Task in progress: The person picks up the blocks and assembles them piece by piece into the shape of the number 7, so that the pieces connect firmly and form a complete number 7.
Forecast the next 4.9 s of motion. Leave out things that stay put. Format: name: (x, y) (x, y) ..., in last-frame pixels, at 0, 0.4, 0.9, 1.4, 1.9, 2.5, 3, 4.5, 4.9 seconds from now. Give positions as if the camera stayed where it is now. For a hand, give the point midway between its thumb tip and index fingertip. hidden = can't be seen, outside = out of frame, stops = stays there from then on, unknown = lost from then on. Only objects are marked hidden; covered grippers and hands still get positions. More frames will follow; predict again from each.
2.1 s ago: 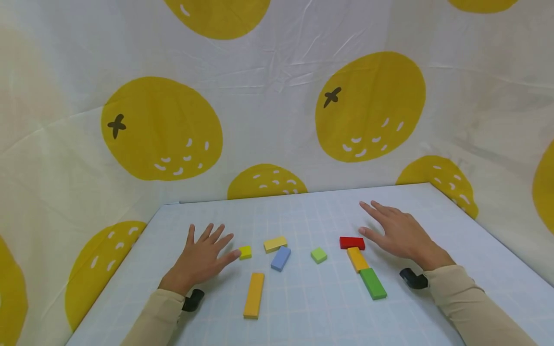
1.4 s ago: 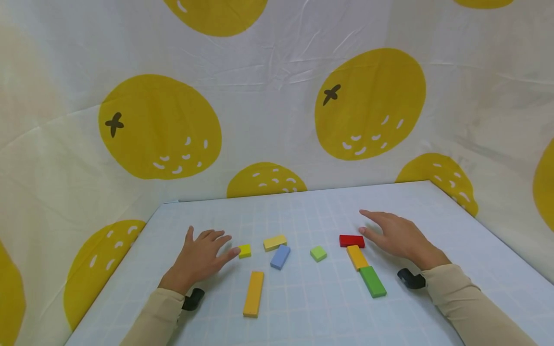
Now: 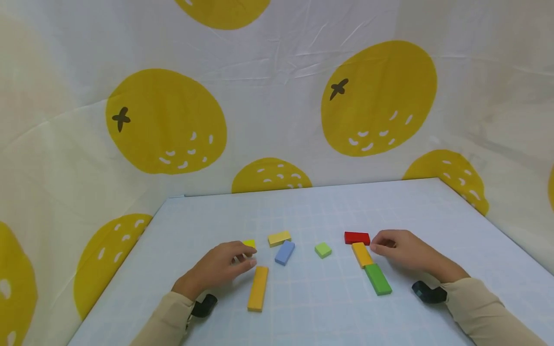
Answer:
left hand: (254, 261) (258, 268) (260, 277) (261, 283) (261, 284) (261, 283) (259, 282) (261, 278) (261, 274)
right hand: (371, 252) (371, 259) (372, 267) (374, 271) (374, 274) stops

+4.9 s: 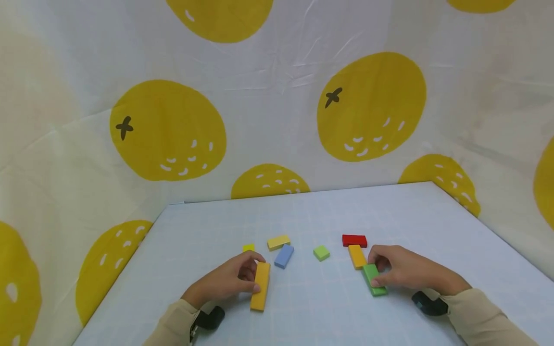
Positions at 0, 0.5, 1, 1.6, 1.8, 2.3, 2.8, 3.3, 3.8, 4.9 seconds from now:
long orange-yellow block: (261, 286) (261, 282) (268, 282) (278, 283) (282, 283) (289, 279) (299, 281) (299, 286) (298, 288) (300, 292)
left hand: (262, 277) (263, 272) (268, 271) (279, 273) (284, 274) (290, 270) (300, 271) (300, 275) (300, 278) (300, 284)

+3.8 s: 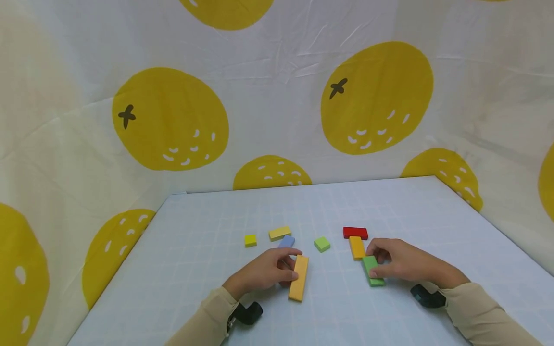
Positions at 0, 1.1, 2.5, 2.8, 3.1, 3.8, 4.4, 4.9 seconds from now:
right hand: (368, 268) (368, 267) (368, 268) (368, 268) (369, 268) (371, 264) (370, 262) (367, 256)

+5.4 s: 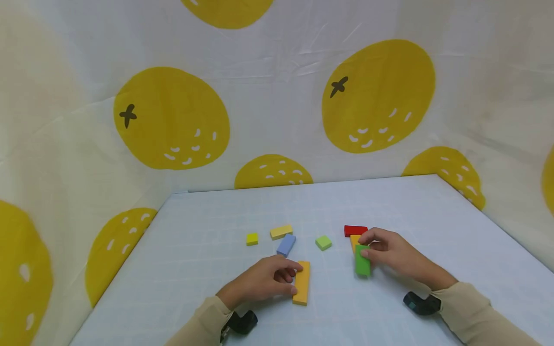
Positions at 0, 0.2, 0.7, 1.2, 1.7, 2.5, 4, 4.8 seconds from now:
green rectangular block: (363, 260) (362, 258) (351, 247) (329, 242) (324, 238) (321, 240) (307, 246) (305, 248)
right hand: (363, 250) (361, 248) (351, 238) (328, 234) (321, 229) (319, 233) (305, 240) (304, 242)

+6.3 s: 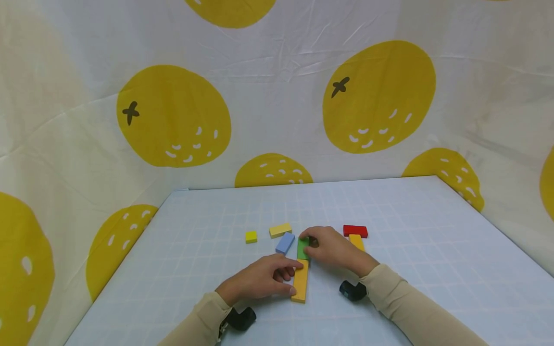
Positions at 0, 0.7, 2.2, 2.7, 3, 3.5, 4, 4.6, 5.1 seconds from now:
right hand: (301, 248) (301, 250) (304, 249) (336, 222) (348, 219) (355, 231) stops

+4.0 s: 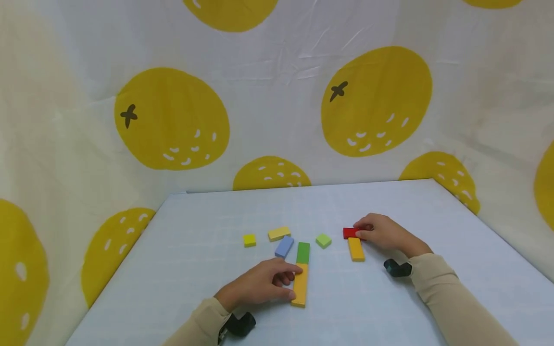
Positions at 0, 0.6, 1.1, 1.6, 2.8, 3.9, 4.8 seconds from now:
red rectangular block: (354, 233) (355, 231) (355, 230) (353, 222) (328, 213) (315, 223) (308, 228)
left hand: (299, 288) (300, 288) (298, 287) (298, 287) (275, 249) (281, 248) (282, 249)
right hand: (356, 235) (357, 232) (355, 232) (353, 220) (327, 208) (315, 218) (308, 221)

